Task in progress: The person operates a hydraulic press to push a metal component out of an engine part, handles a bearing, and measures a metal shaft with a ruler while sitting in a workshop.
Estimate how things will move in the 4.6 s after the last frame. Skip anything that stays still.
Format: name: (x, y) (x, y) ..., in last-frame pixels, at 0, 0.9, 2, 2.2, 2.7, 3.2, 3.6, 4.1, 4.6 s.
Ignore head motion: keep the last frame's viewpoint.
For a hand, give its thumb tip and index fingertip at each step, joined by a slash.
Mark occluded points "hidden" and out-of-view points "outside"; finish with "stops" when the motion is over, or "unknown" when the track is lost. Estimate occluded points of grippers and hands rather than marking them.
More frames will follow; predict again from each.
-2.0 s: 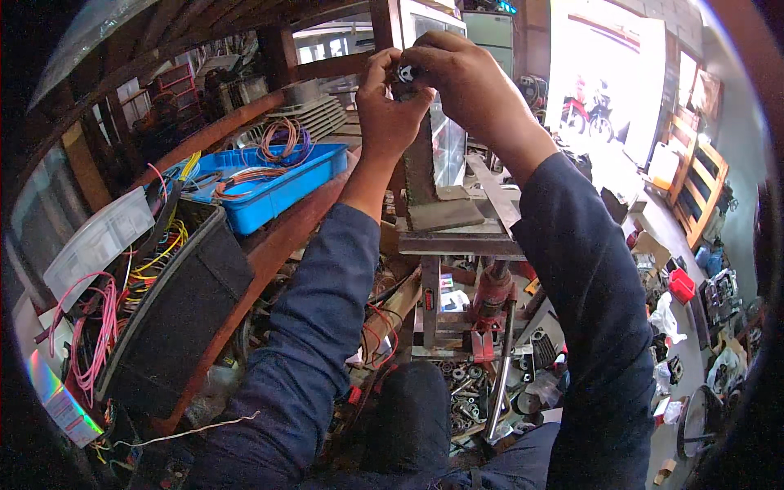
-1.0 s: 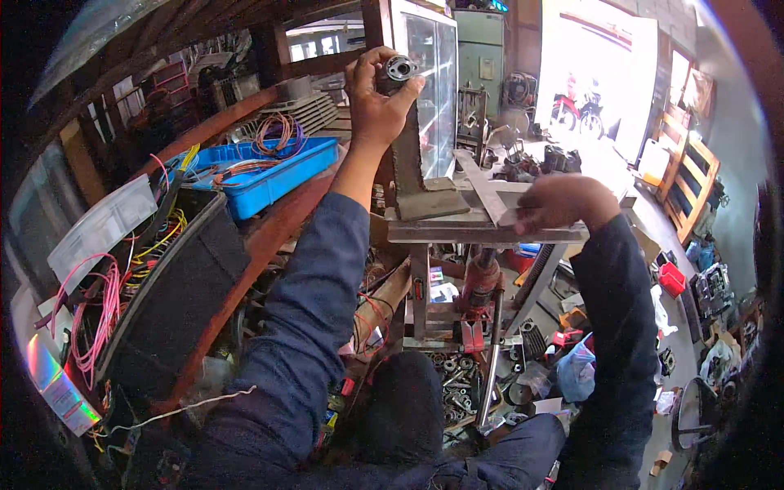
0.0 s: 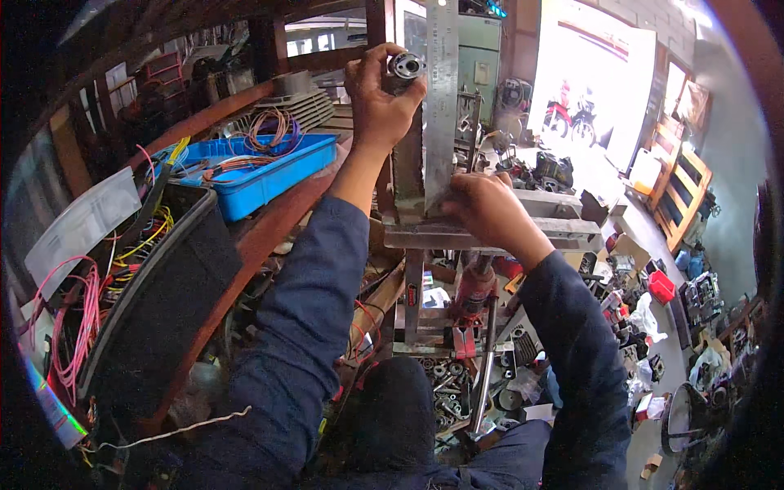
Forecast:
steel try square ruler: (440, 116) (442, 116) (447, 114) (447, 114) (466, 174) (470, 195) stops
left hand: (422, 83)/(402, 56) (423, 83)/(405, 55) (426, 81)/(407, 54) (427, 82)/(408, 54) (425, 83)/(405, 57) (421, 84)/(401, 59) (413, 76)/(402, 54) (414, 68)/(401, 50) (417, 74)/(405, 54)
right hand: (447, 208)/(455, 196) (450, 220)/(459, 198) (452, 218)/(462, 200) (455, 216)/(464, 196) (487, 232)/(505, 208) (454, 155)/(465, 121) (400, 83)/(409, 61) stops

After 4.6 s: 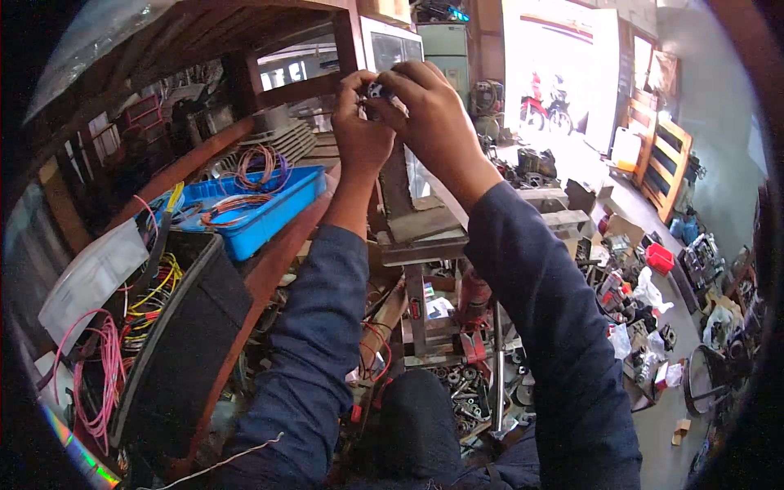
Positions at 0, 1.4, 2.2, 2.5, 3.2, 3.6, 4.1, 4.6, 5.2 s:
steel try square ruler: (448, 202) (448, 202) (474, 123) (539, 127) (416, 131) (421, 130) (418, 134) (420, 130) (424, 129)
right hand: (377, 106)/(381, 83) (383, 114)/(398, 73) (513, 203)/(517, 186) (503, 198)/(500, 172) (438, 224)/(443, 204) (437, 225)/(442, 206) (440, 228)/(445, 207) stops

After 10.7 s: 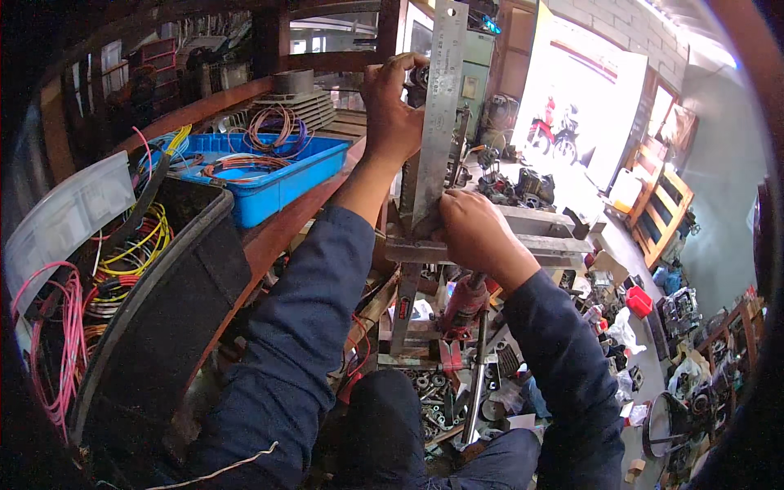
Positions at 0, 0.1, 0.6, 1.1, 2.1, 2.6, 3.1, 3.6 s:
short metal camshaft: (418, 81) (416, 81) (416, 81) (408, 81) (418, 81) (411, 79) (372, 83) (417, 268)
steel try square ruler: (440, 122) (438, 122) (435, 122) (424, 122) (451, 130) hidden hidden hidden
left hand: (447, 98)/(425, 63) (446, 99)/(425, 63) (445, 98)/(424, 62) (436, 99)/(419, 64) (440, 98)/(420, 67) (433, 93)/(414, 67) (385, 74)/(355, 62) (410, 282)/(408, 247)
right hand: (445, 232)/(448, 213) (444, 233)/(448, 214) (444, 230)/(446, 213) (441, 230)/(442, 212) (455, 237)/(459, 214) (543, 474)/(554, 465) outside (556, 439)/(559, 430)

